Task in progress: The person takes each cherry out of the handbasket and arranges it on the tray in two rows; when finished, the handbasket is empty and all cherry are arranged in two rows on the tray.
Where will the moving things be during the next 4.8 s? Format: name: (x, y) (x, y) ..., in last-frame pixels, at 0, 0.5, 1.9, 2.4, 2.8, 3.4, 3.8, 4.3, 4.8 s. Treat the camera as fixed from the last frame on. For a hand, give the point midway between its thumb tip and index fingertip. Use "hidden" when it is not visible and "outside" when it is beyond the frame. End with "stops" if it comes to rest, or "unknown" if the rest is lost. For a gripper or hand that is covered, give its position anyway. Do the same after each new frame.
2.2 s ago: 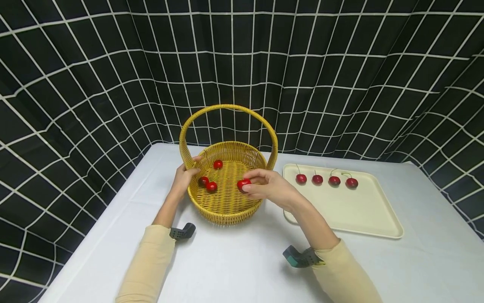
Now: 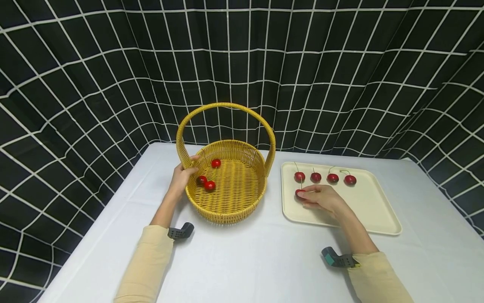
right hand: (304, 194) (304, 195) (307, 192) (307, 191) (308, 191) (310, 189) (320, 179) (325, 171) (321, 170)

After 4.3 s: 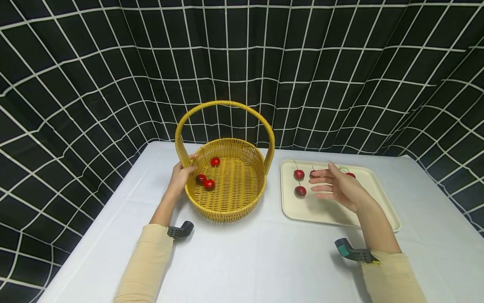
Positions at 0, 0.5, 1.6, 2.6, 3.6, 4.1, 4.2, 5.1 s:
red cherry: (209, 184) (209, 184) (209, 184) (209, 184) (209, 184) (209, 184) (209, 184) (199, 189)
right hand: (324, 169) (320, 168) (278, 167) (248, 163) (226, 170) (221, 171) (219, 173) (206, 181)

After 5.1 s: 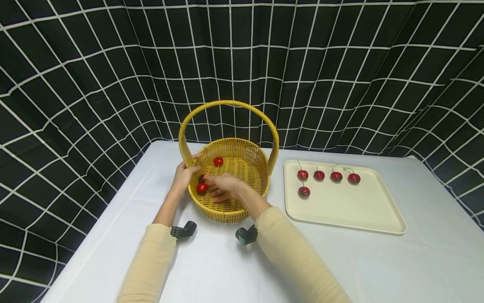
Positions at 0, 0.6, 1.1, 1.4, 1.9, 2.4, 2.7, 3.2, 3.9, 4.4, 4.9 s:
red cherry: (202, 189) (200, 193) (203, 192) (205, 190) (216, 186) (232, 184) (241, 185) (263, 190) (306, 194) (322, 195) (320, 195)
right hand: (210, 181) (203, 193) (205, 191) (208, 189) (219, 185) (235, 182) (245, 184) (267, 189) (311, 192) (327, 194) (325, 192)

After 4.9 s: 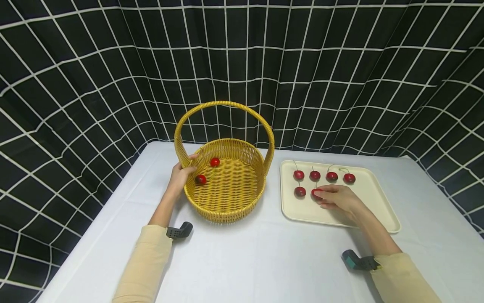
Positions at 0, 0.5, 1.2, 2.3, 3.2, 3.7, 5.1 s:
right hand: (321, 192) (321, 191) (323, 190) (326, 188) (336, 177) (323, 177) (268, 168)

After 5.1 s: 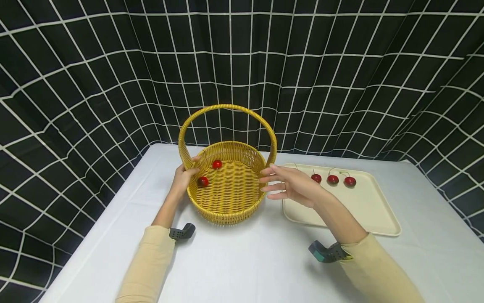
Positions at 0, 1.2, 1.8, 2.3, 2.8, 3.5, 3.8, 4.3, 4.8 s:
red cherry: (203, 182) (203, 182) (203, 182) (203, 182) (203, 182) (200, 192) stops
right hand: (270, 170) (238, 166) (228, 169) (221, 170) (212, 168) (210, 172) (213, 174) (209, 186) (203, 191)

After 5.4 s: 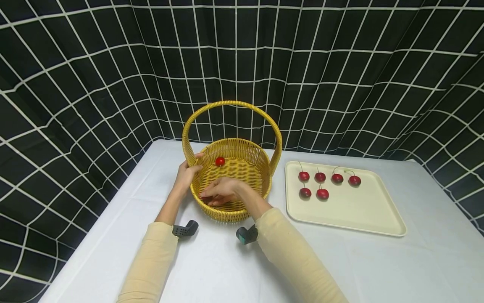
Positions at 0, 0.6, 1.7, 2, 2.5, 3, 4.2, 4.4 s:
red cherry: (206, 198) (209, 188) (227, 183) (235, 182) (254, 181) (275, 190) (328, 189) (334, 189)
right hand: (206, 196) (214, 187) (231, 181) (240, 182) (260, 180) (278, 190) (335, 188) (341, 188)

